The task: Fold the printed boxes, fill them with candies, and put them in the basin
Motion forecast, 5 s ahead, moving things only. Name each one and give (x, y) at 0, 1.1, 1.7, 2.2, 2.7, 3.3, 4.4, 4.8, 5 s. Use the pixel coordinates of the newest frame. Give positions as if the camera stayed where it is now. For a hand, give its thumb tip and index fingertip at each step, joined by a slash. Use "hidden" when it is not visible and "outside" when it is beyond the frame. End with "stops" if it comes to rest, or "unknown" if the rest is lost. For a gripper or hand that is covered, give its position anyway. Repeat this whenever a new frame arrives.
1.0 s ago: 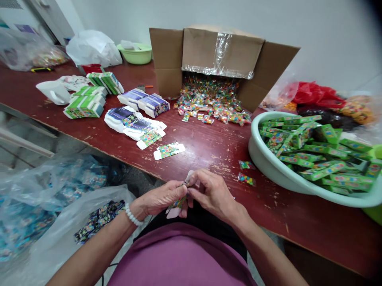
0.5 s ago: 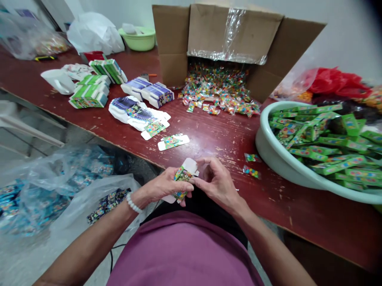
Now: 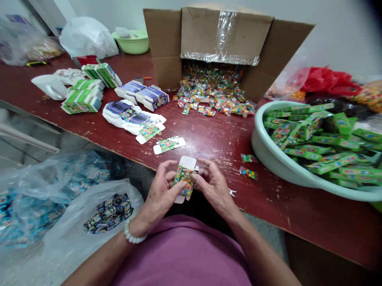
green printed candy box: (184, 180) (182, 189) (178, 186) (171, 188) (155, 199) (172, 183) (174, 195) (174, 195) (172, 193)
small colorful candy packet: (186, 110) (186, 110) (186, 110) (181, 109) (196, 121) (185, 164) hidden hidden hidden
left hand: (188, 182)/(180, 164) (181, 167)/(194, 169) (179, 163)/(190, 165) (171, 184)/(175, 182) (151, 201)/(156, 199) (175, 184)/(176, 176) (179, 174)/(184, 168) (177, 173)/(184, 175) (174, 172)/(181, 169)
right hand: (193, 176)/(195, 165) (190, 173)/(188, 178) (185, 172)/(182, 178) (179, 116)/(180, 107) (198, 121)/(196, 122) (191, 160)/(191, 161) (179, 179)/(177, 174) (180, 181)/(176, 176) (180, 181)/(186, 169)

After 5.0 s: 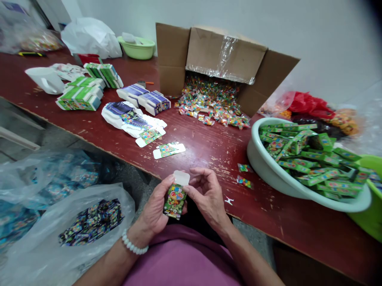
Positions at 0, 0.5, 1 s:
right hand: (184, 187)/(190, 175) (181, 186)/(179, 182) (180, 181)/(181, 184)

